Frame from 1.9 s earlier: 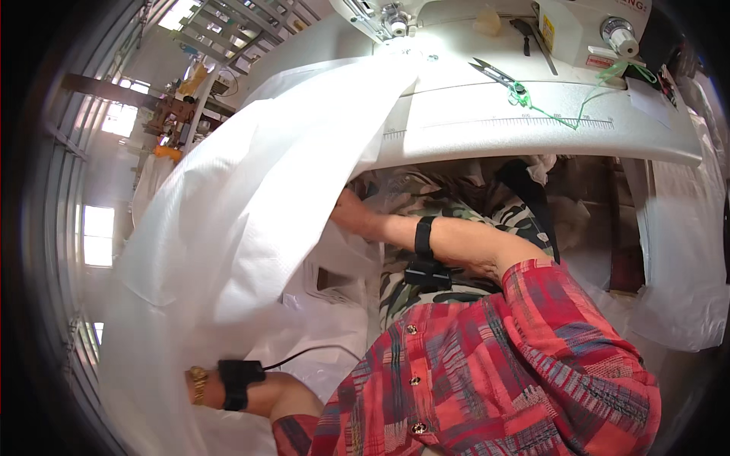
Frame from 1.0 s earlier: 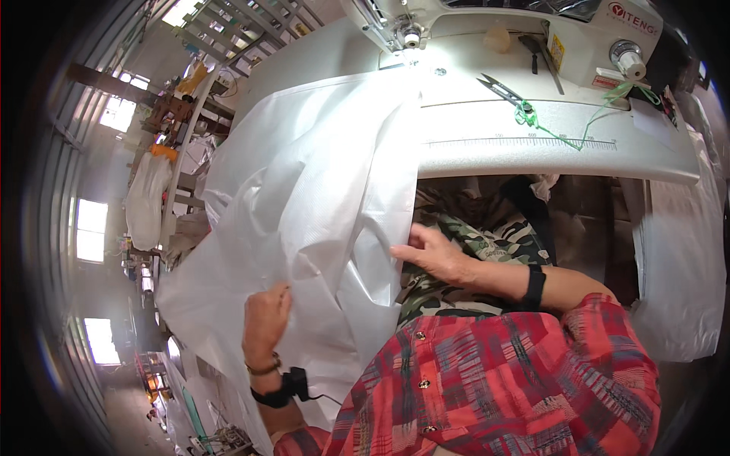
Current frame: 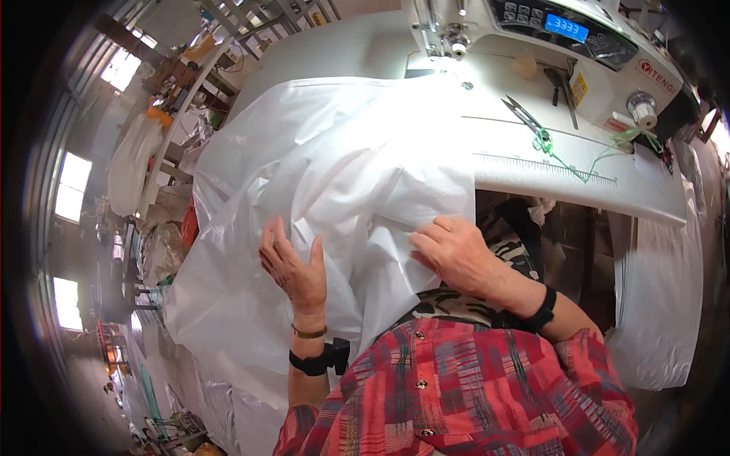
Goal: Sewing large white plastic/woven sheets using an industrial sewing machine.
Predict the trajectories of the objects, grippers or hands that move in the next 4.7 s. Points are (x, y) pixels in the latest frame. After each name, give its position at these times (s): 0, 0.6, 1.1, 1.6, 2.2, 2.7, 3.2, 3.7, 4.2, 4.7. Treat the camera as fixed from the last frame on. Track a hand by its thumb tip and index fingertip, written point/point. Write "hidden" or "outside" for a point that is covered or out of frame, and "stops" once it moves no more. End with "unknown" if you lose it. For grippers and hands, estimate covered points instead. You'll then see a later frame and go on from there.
large white woven plastic sheet: (325, 217) (314, 223) (324, 223) (322, 225) (315, 233) (307, 237) (297, 233) (318, 261) (301, 241) (315, 229)
left hand: (310, 235)/(281, 222) (250, 282)/(267, 274) (226, 264)/(249, 248) (229, 259)/(253, 241) (275, 269)/(273, 266) (346, 269)/(350, 261) (346, 235)/(340, 229) (322, 233)/(327, 211) (367, 260)/(360, 260) (369, 249)/(370, 264)
right hand: (417, 257)/(422, 247) (358, 261)/(361, 265) (375, 248)/(369, 250) (417, 194)/(407, 187) (362, 310)/(359, 307) (381, 299)/(388, 293) (383, 258)/(379, 230) (398, 262)/(394, 265) (374, 288)/(383, 283) (372, 299)/(378, 289)

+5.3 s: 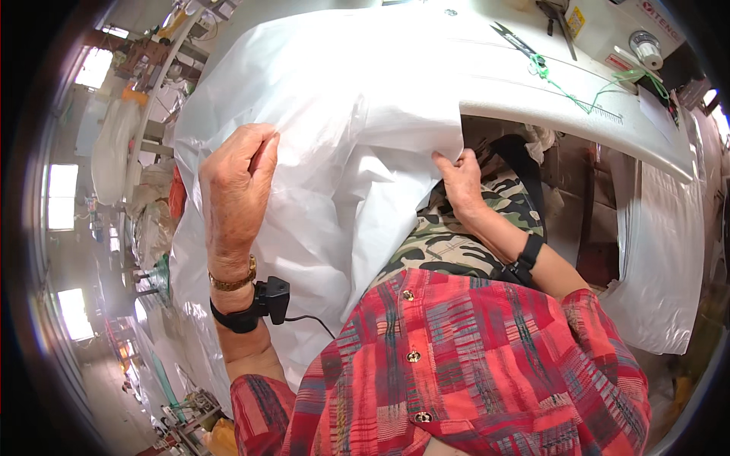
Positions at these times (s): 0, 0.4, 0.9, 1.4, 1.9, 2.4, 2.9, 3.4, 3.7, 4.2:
large white woven plastic sheet: (314, 165) (312, 143) (289, 183) (292, 145) (313, 133) (312, 140) (276, 136) stops
left hand: (272, 138)/(270, 133) (324, 170)/(322, 167) (415, 195)/(401, 204) (401, 164)/(389, 175) (340, 56)/(317, 65) (311, 26)/(306, 27) (396, 34)/(392, 32) (422, 37)/(408, 38) (418, 41)/(411, 43) (409, 32)/(412, 35)
right hand: (437, 153)/(446, 156) (432, 208)/(430, 216) (411, 238)/(423, 230) (430, 119)/(428, 113) (425, 131)/(429, 121) (423, 134)/(431, 125) (420, 137)/(427, 127) (415, 136)/(422, 124) (415, 139)/(423, 130) (433, 25)/(437, 8)

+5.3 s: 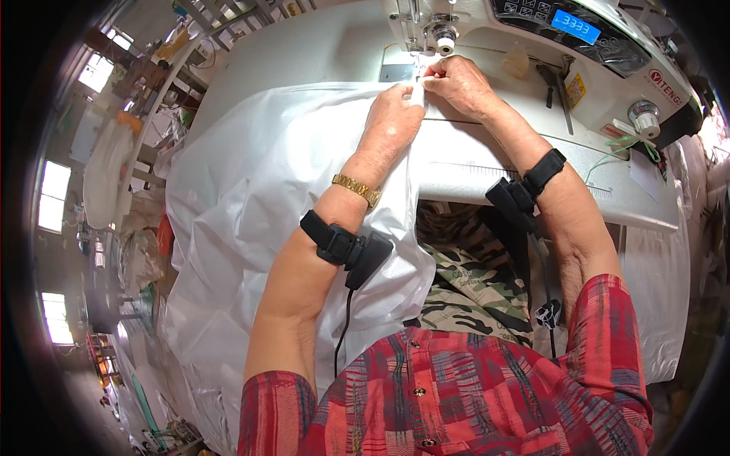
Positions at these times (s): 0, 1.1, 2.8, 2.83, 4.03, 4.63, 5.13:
large white woven plastic sheet: (274, 222) (271, 232) (263, 221) (264, 218) (286, 279) (292, 271) (289, 273)
left hand: (412, 110)/(409, 97) (413, 112)/(416, 99) (423, 103)/(414, 95) (422, 103)/(413, 97) (385, 306)/(377, 295) (396, 287)/(389, 278) (375, 312)/(382, 298)
right hand: (425, 86)/(425, 81) (426, 87)/(429, 84) (431, 102)/(432, 96) (430, 103)/(432, 97) (422, 291)/(417, 284) (420, 291)/(413, 278) (411, 312)/(417, 310)

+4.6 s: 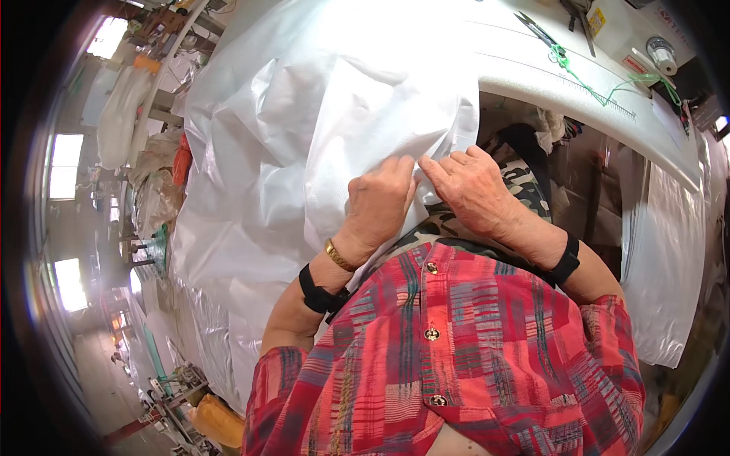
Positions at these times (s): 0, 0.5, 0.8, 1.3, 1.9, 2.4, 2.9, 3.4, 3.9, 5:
large white woven plastic sheet: (308, 154) (304, 148) (301, 149) (320, 118) (302, 150) (299, 98) (288, 122) (283, 147) (305, 121) (301, 107)
left hand: (416, 180)/(410, 169) (392, 199)/(401, 183) (396, 184)/(404, 181) (349, 140)/(342, 154) (413, 174)/(411, 177) (351, 141)/(349, 142) (396, 188)/(394, 186) (425, 189)/(415, 190) (423, 193)/(415, 193) (436, 196)/(424, 194)
right hand: (441, 185)/(434, 168) (431, 198)/(437, 194) (407, 220)/(410, 212) (468, 152)/(482, 158) (421, 203)/(429, 195) (369, 108)/(368, 102) (395, 120)/(392, 127) (449, 8)/(466, 7) (446, 6)/(448, 7) (432, 26)/(434, 26)

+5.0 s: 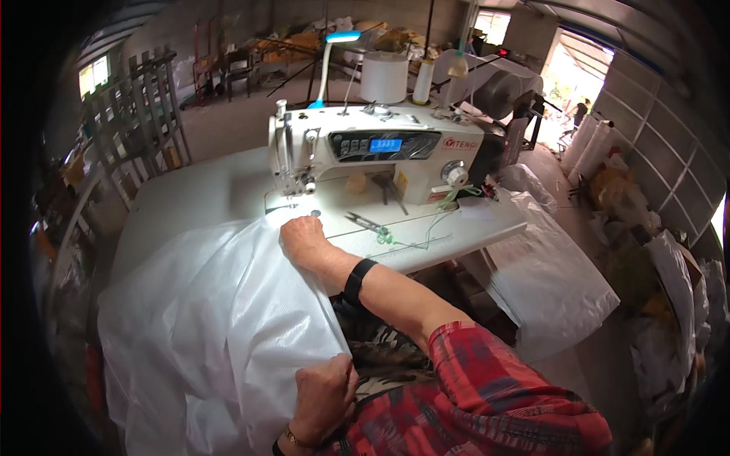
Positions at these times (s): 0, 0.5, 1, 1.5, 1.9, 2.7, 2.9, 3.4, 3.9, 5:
large white woven plastic sheet: (222, 336) (221, 369) (219, 355) (215, 347) (216, 334) (216, 303) (223, 299) (219, 298) (222, 283) (224, 270)
left hand: (354, 371)/(346, 374) (357, 350)/(349, 352) (343, 331)/(336, 333) (343, 319)/(337, 319) (335, 299)/(328, 299) (329, 307)/(327, 311) (323, 305)/(321, 308) (315, 300)/(310, 302) (312, 307)/(307, 309) (315, 316)/(308, 326)
right hand: (293, 241)/(294, 240) (312, 228)/(312, 224) (309, 226)/(308, 223) (311, 232)/(310, 231) (310, 228)/(317, 228) (352, 262)/(354, 251) (347, 264)/(352, 256) (339, 260)/(348, 258) (333, 261)/(338, 254) (311, 256)/(305, 243)

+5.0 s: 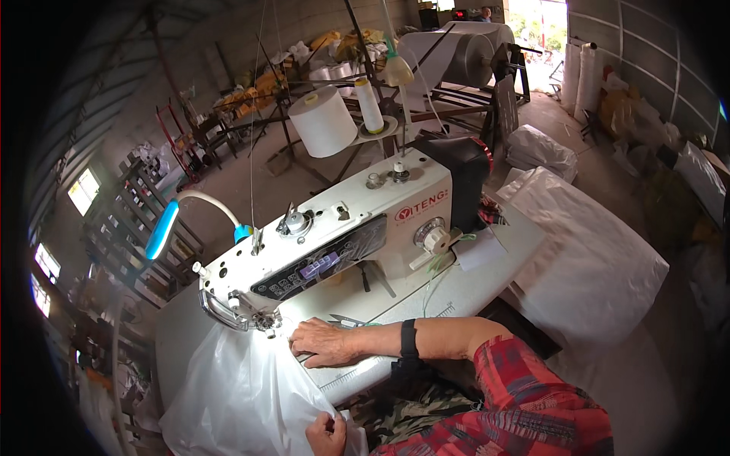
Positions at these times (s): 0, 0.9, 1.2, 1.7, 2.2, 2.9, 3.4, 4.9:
right hand: (312, 366)/(302, 354) (311, 368)/(305, 360) (312, 368)/(306, 361) (312, 368)/(306, 361) (313, 365)/(308, 360) (313, 367)/(306, 361) (313, 364)/(306, 358) (304, 353)/(304, 349)

